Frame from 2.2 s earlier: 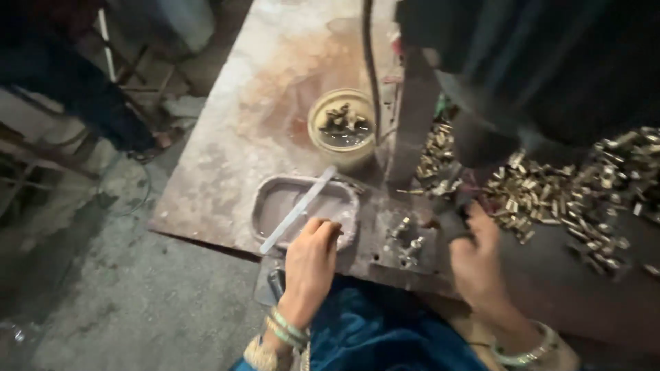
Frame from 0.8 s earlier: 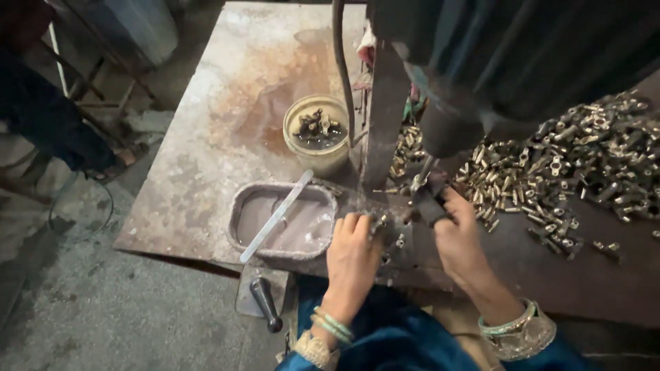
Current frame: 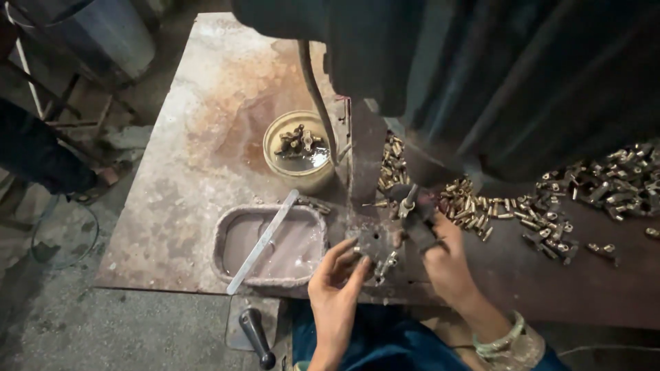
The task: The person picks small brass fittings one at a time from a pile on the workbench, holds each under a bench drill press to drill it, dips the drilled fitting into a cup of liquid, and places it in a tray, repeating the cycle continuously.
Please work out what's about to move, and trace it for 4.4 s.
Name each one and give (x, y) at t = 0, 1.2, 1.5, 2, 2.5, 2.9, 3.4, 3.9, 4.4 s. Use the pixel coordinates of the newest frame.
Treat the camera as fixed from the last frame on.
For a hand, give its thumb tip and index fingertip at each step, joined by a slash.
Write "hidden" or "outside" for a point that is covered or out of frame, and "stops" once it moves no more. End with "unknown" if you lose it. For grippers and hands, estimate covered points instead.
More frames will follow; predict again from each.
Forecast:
dark gripping pliers: (420, 229) (410, 254) (421, 231) (414, 229) (410, 233) (397, 228) (423, 220) (433, 226) (417, 230)
brass fitting: (360, 251) (391, 248) (409, 213) (398, 204) (397, 210) (384, 207) (397, 214) (408, 217) (402, 206)
brass fitting: hidden hidden hidden hidden hidden hidden (447, 325) (405, 291) (368, 261)
left hand: (367, 262)/(356, 240) (379, 262)/(375, 240) (410, 234)/(400, 213) (404, 230)/(385, 202) (460, 287)/(453, 266) (543, 236)/(545, 226) (434, 326)/(438, 316) (396, 298)/(400, 262) (405, 316)/(414, 304)
right hand: (417, 230)/(397, 213) (422, 272)/(411, 237) (421, 239)/(418, 213) (423, 241)/(414, 219) (409, 233)/(400, 225) (412, 249)/(414, 214) (423, 230)/(398, 209) (433, 235)/(402, 209) (427, 237)/(419, 211)

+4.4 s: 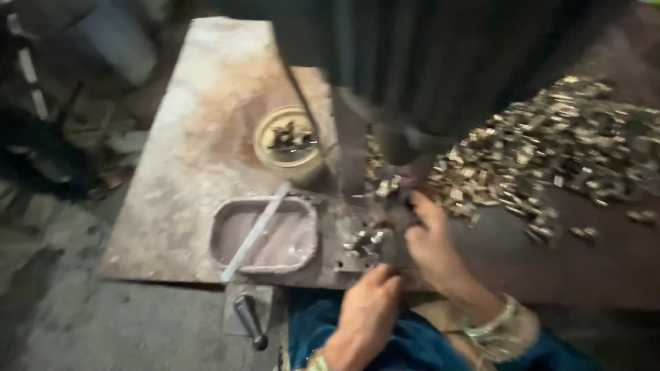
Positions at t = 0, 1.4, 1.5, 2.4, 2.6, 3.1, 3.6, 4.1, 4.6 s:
dark gripping pliers: (402, 210) (402, 201) (401, 202) (401, 207) (405, 211) (408, 253) (390, 239) (406, 215) (389, 216)
brass fitting: (388, 188) (387, 182) (387, 184) (387, 187) (390, 190) (388, 234) hidden hidden hidden
brass fitting: (358, 242) (358, 242) (358, 242) (349, 240) (339, 209) (352, 235) (372, 234) (393, 195) (373, 196)
left hand: (389, 289)/(397, 278) (364, 263)/(360, 253) (362, 260)/(357, 253) (352, 251)/(346, 232) (350, 232)/(336, 205) (363, 238)/(364, 217) (336, 219)/(331, 201) (380, 207)/(378, 188) (544, 245)/(560, 229)
right hand: (411, 216)/(404, 191) (404, 213)/(399, 182) (404, 213)/(400, 185) (393, 203)/(380, 191) (397, 208)/(387, 193) (414, 262)/(402, 238) (410, 252)/(390, 227) (414, 220)/(411, 196) (399, 230)/(385, 197)

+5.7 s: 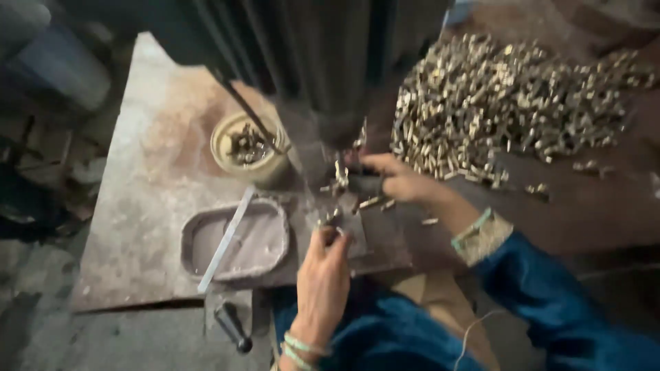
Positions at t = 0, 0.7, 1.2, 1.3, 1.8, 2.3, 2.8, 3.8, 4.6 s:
dark gripping pliers: (364, 179) (359, 196) (359, 192) (359, 190) (362, 193) (356, 190) (359, 189) (363, 236) (362, 194)
brass fitting: (341, 175) (341, 179) (344, 174) (346, 173) (347, 176) (342, 175) (345, 172) (341, 221) hidden
brass fitting: (330, 222) (326, 215) (326, 215) (326, 215) (326, 215) (326, 215) (313, 223) (313, 230) (344, 176)
left hand: (342, 259)/(349, 235) (409, 269)/(415, 259) (256, 254)/(260, 244) (263, 253)/(264, 245) (316, 265)/(310, 257) (311, 238)/(305, 228) (315, 230)/(306, 217) (315, 235)/(313, 221) (328, 186)/(320, 169)
right hand: (360, 197)/(341, 182) (365, 210)/(350, 182) (361, 201)/(346, 184) (357, 198)/(343, 181) (366, 204)/(348, 179) (365, 196)/(357, 170) (364, 198)/(348, 177) (364, 241)/(346, 219) (365, 211)/(355, 182)

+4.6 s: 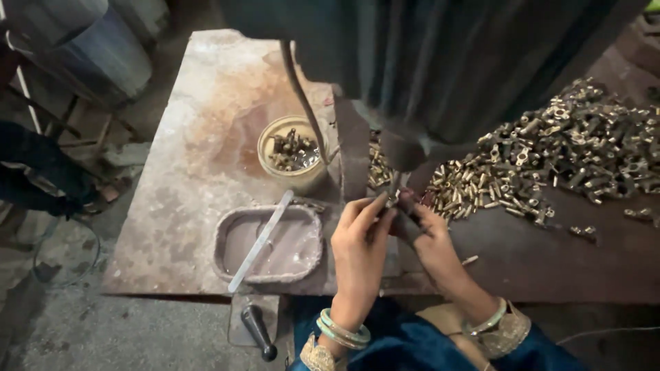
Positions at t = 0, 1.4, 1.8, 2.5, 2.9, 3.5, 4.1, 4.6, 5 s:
dark gripping pliers: (407, 221) (417, 209) (412, 209) (416, 221) (411, 215) (409, 210) (409, 218) (406, 219) (401, 249)
brass fitting: (392, 200) (385, 205) (384, 196) (405, 203) (398, 198) (396, 190) (395, 201) (395, 204) (384, 238)
brass fitting: hidden (371, 243) (362, 241) (362, 241) (362, 241) (362, 241) (354, 261) (353, 240) (360, 239)
left hand: (391, 215)/(385, 196) (394, 276)/(390, 256) (481, 286)/(485, 275) (307, 264)/(308, 258) (339, 281)/(338, 273) (358, 272)/(351, 265) (359, 268)/(349, 249) (358, 246)/(345, 223) (364, 232)/(365, 218)
right hand: (409, 238)/(401, 208) (413, 211)/(396, 197) (404, 219)/(390, 200) (420, 237)/(405, 210) (421, 239)/(424, 209) (414, 229)/(406, 199) (411, 229)/(395, 209) (411, 231)/(393, 211) (399, 248)/(391, 227)

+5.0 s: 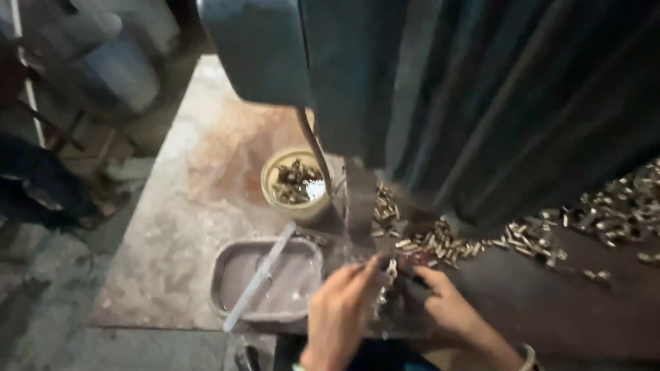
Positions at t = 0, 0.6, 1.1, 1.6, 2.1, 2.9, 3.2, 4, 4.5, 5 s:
dark gripping pliers: (410, 284) (396, 284) (424, 250) (401, 259) (403, 249) (408, 244) (409, 254) (420, 258) (416, 253) (415, 258)
brass fitting: (367, 273) (374, 269) (412, 228) (391, 231) (370, 233) (387, 222) (385, 232) (410, 237) (404, 227) (402, 230)
left hand: (373, 275)/(375, 260) (327, 249)/(324, 226) (407, 255)/(399, 232) (501, 254)/(514, 226) (471, 266)/(463, 245) (534, 271)/(545, 258) (516, 288)/(525, 275) (303, 298)/(304, 291) (359, 323)/(354, 315) (364, 317)/(360, 306)
right hand: (408, 283)/(399, 260) (420, 312)/(396, 281) (432, 264)/(434, 239) (417, 275)/(408, 241) (416, 268)/(408, 235) (419, 263)/(419, 229) (419, 263)/(415, 232) (431, 276)/(429, 245) (420, 270)/(412, 243) (417, 266)/(401, 242)

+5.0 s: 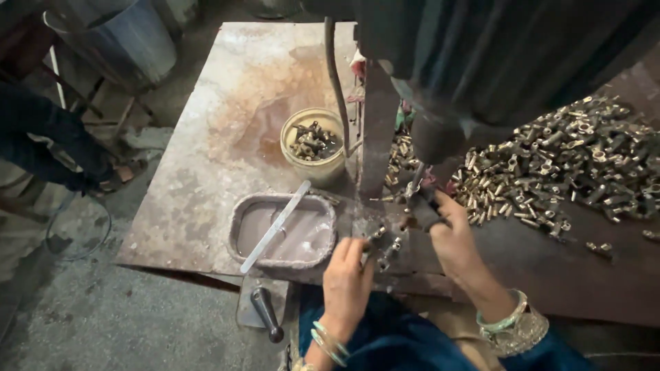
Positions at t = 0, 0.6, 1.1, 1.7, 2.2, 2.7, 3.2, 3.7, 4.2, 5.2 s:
dark gripping pliers: (425, 209) (426, 212) (426, 216) (410, 242) (419, 240) (431, 218) (415, 215) (422, 209) (429, 206) (422, 213)
brass fitting: (412, 189) (415, 192) (413, 196) (394, 219) hidden hidden hidden hidden hidden hidden
brass fitting: (376, 236) (362, 244) (365, 237) (387, 233) (401, 230) (402, 209) (393, 207) (384, 203) (395, 195) (409, 196)
brass fitting: hidden hidden hidden hidden hidden hidden hidden (462, 271) (393, 244) (370, 231)
left hand: (375, 256)/(372, 246) (368, 250)/(361, 233) (374, 238)/(364, 217) (390, 228)/(385, 212) (361, 203)/(360, 184) (387, 215)/(387, 196) (513, 205)/(521, 186) (445, 268)/(451, 264) (395, 279)/(407, 252) (306, 244)/(308, 239)
right hand: (426, 216)/(413, 195) (429, 223)/(413, 203) (427, 219)/(412, 201) (419, 261)/(405, 240) (433, 257)/(421, 221) (433, 222)/(423, 203) (420, 220)/(409, 204) (427, 220)/(413, 198) (425, 210)/(413, 200) (427, 226)/(427, 200)

